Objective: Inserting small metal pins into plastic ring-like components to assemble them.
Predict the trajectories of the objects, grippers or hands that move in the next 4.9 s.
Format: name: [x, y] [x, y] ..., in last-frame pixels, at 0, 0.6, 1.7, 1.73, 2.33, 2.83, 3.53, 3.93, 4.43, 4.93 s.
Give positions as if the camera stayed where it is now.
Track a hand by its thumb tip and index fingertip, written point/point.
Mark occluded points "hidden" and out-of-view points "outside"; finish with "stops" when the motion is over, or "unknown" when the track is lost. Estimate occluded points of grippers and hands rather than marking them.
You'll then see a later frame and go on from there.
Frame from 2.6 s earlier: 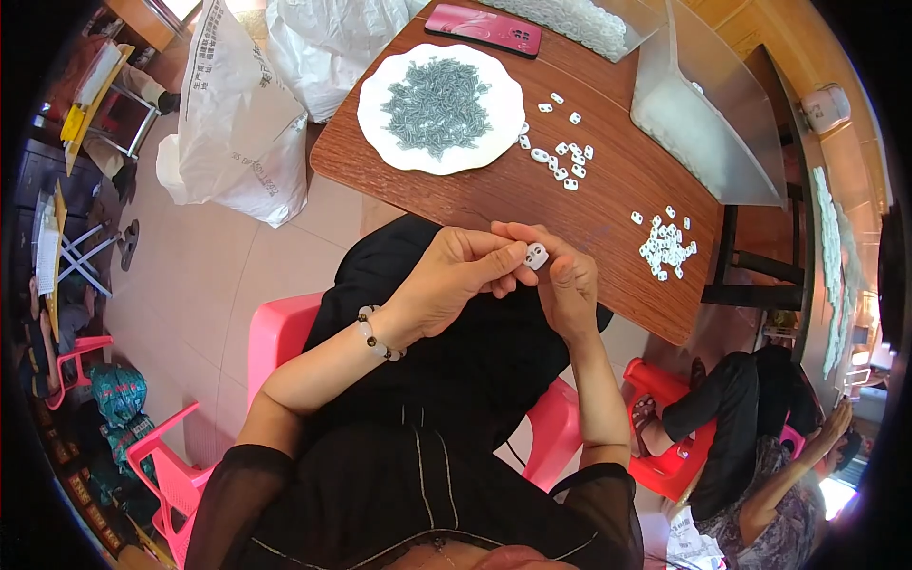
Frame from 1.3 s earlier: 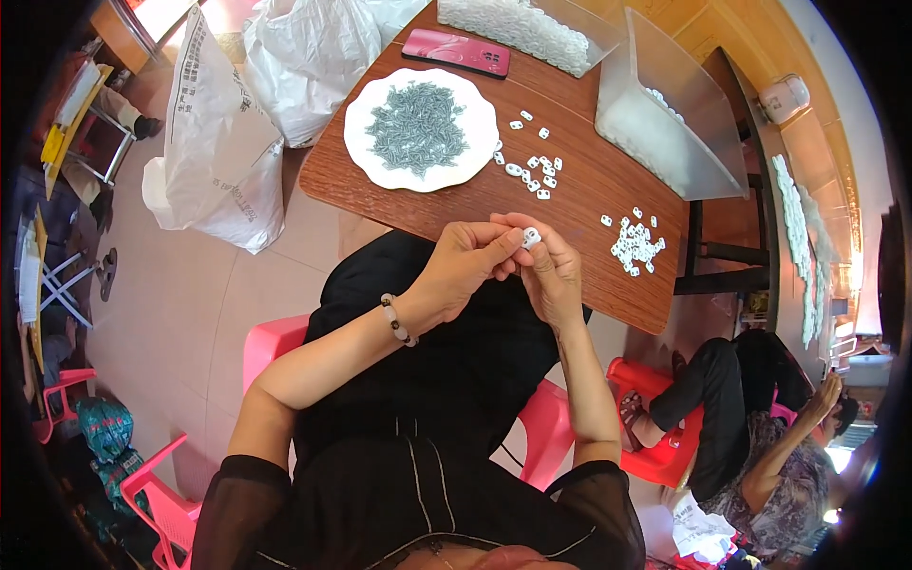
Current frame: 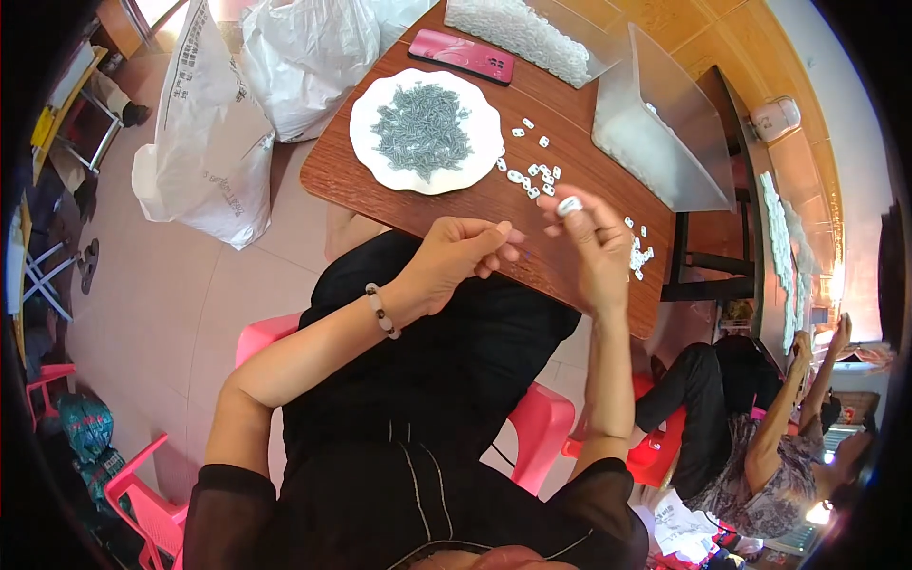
assembled white plastic toggle: [569, 207] [701, 123] hidden hidden hidden hidden hidden hidden hidden hidden
handful of white plastic shells: hidden hidden hidden hidden hidden hidden outside outside [574, 73] [556, 150]
left hand: [507, 226]/[518, 245] [492, 247]/[501, 263] outside outside [519, 34]/[516, 19] [508, 31]/[507, 23] outside outside [603, 90]/[595, 88] [547, 170]/[543, 154]
right hand: [573, 208]/[560, 190] [697, 121]/[704, 119] [559, 233]/[559, 231] [558, 232]/[559, 229] [546, 236]/[553, 228] [547, 237]/[553, 229] [547, 235]/[553, 228] [551, 231]/[553, 227] stops

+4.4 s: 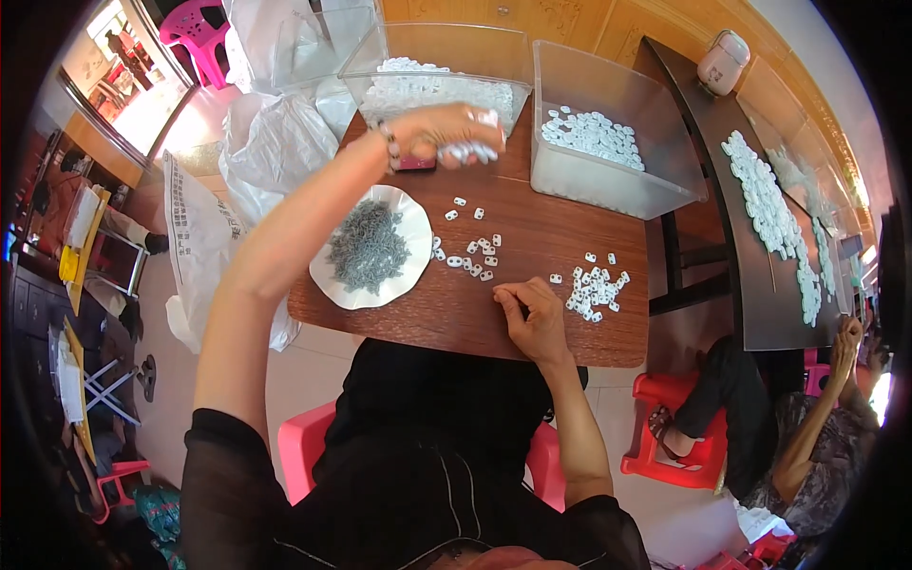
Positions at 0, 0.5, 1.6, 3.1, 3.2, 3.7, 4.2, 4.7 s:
handful of white plastic shells: [467, 147] [494, 217] [474, 235] stops
small white two-hole plastic insert: hidden hidden [528, 242] [528, 242] [528, 242] [532, 241] [504, 260] hidden
left hand: [505, 147]/[501, 146] [493, 237]/[489, 220] [518, 200]/[510, 201] [443, 252]/[449, 249] [440, 263]/[446, 261] [436, 329]/[442, 326] [438, 322]/[445, 319] [461, 325]/[467, 328]
right hand: [503, 294]/[504, 292] [503, 292]/[505, 288] [503, 294]/[503, 287] [506, 290]/[504, 286] [506, 290]/[505, 285] [545, 241]/[548, 232] [510, 267]/[514, 260] [473, 333]/[466, 321]

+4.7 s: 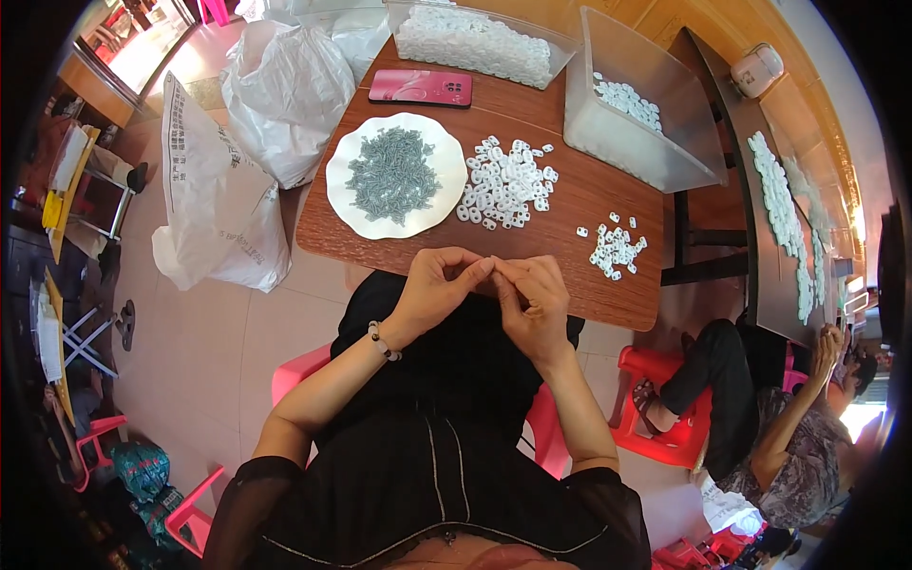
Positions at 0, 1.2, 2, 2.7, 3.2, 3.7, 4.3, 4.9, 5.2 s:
left hand: [490, 265]/[494, 270] [491, 278]/[489, 287] [408, 181]/[408, 170] [407, 170]/[405, 177] [427, 178]/[428, 192] [419, 183]/[422, 202] [422, 184]/[418, 187] [405, 172]/[409, 180] [417, 185]/[416, 180]
right hand: [502, 275]/[499, 261] [502, 287]/[500, 276] [510, 280]/[512, 280] [512, 278]/[513, 277] [482, 230]/[478, 219] [436, 192]/[438, 186] [433, 178]/[436, 183] [428, 180]/[434, 179] [440, 184]/[446, 184]

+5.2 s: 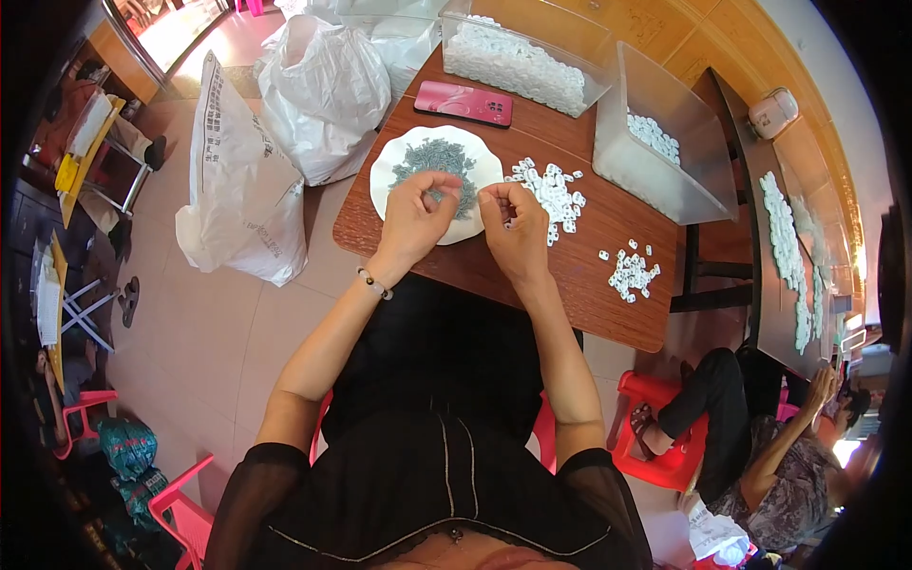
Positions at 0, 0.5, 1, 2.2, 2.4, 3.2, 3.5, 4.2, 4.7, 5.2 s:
small white two-hole plastic insert: hidden hidden hidden hidden hidden [598, 502] [579, 400] [548, 294] stops
small metal pin: [476, 192] [520, 260] [522, 278] [549, 289] [549, 288] hidden hidden [541, 286] stops
left hand: [459, 195]/[457, 191] [470, 520]/[524, 526] [459, 560]/outside [545, 287]/[545, 293] [544, 287]/[545, 294] [513, 265]/[515, 274] [513, 261]/[514, 268] [534, 285]/[531, 289] stops
right hand: [482, 197]/[487, 197] [528, 262]/[530, 261] [531, 283]/[534, 283] [556, 297]/[561, 296] [555, 296]/[561, 294] [625, 511]/[586, 519] [546, 396]/[533, 393] [556, 294]/[549, 298] stops

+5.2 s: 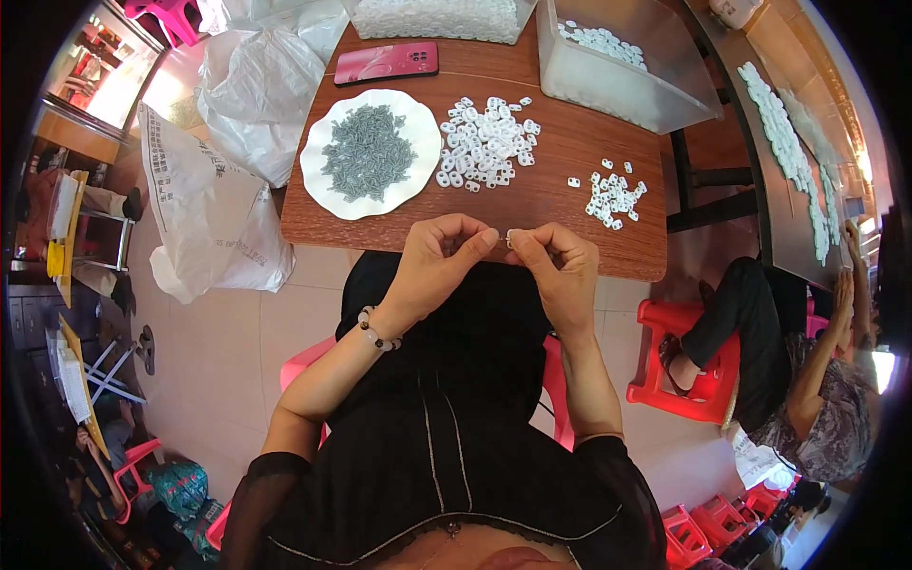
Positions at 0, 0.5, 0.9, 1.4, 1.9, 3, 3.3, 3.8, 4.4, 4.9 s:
small white two-hole plastic insert: [510, 238] [506, 241] [511, 240] [511, 246] [512, 243] [520, 243] [519, 243] [548, 226] [564, 220] [551, 220]
small metal pin: [503, 238] [501, 238] [505, 239] [505, 243] [506, 240] [512, 239] [513, 240] [538, 219] [556, 212] [543, 212]
left hand: [491, 237]/[494, 240] [498, 237]/[500, 241] [498, 233]/[503, 240] [499, 240]/[501, 243] [501, 237]/[502, 242] [508, 234]/[510, 241] [507, 235]/[509, 245] [487, 201]/[489, 189] [506, 160]/[503, 147] [510, 165]/[511, 154]
right hand: [518, 236]/[512, 243] [513, 239]/[508, 250] [519, 241]/[510, 241] [519, 246]/[515, 253] [519, 242]/[514, 250] [527, 242]/[522, 253] [526, 242]/[521, 255] [555, 227]/[546, 235] [571, 223]/[560, 228] [557, 223]/[548, 232]

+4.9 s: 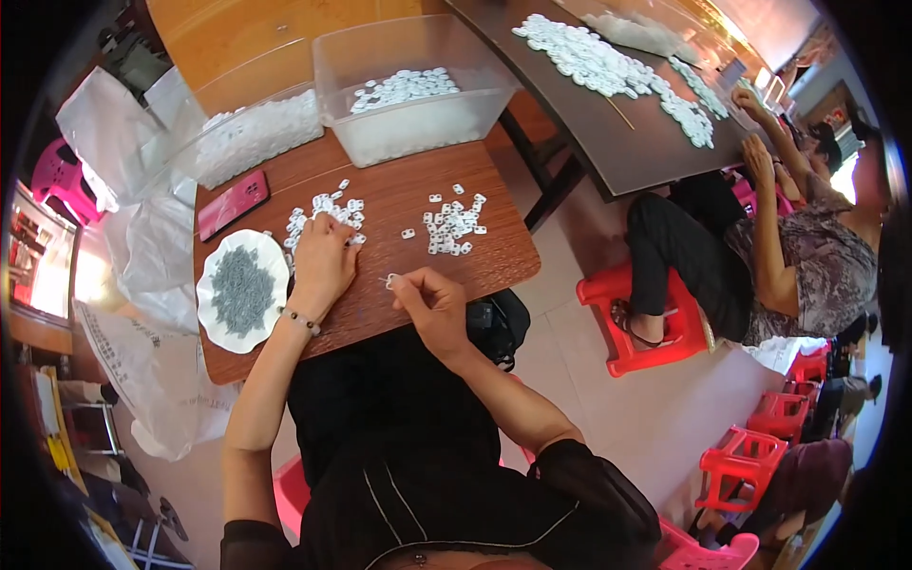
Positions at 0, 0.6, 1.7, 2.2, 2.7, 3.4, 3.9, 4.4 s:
small white two-hole plastic insert: [392, 281] [389, 282] [392, 286] [391, 286] [389, 288] [383, 299] [383, 307] [382, 307]
small metal pin: [382, 278] [379, 279] [382, 285] [381, 286] [380, 288] [374, 300] stops
white oval plastic shell: hidden hidden [342, 266] [350, 290] [353, 294] [357, 302] [362, 305] [365, 305]
left hand: [353, 247]/[350, 237] [322, 235]/[325, 239] [327, 266]/[339, 261] [339, 291]/[346, 281] [339, 297]/[352, 294] [348, 305]/[357, 295] [349, 309]/[361, 301] [352, 308]/[363, 302]
right hand: [397, 281]/[395, 292] [393, 283]/[392, 294] [395, 287]/[394, 295] [396, 285]/[392, 295] [395, 287]/[390, 297] [388, 298]/[388, 305] [385, 304]/[398, 317] [385, 304]/[397, 317]

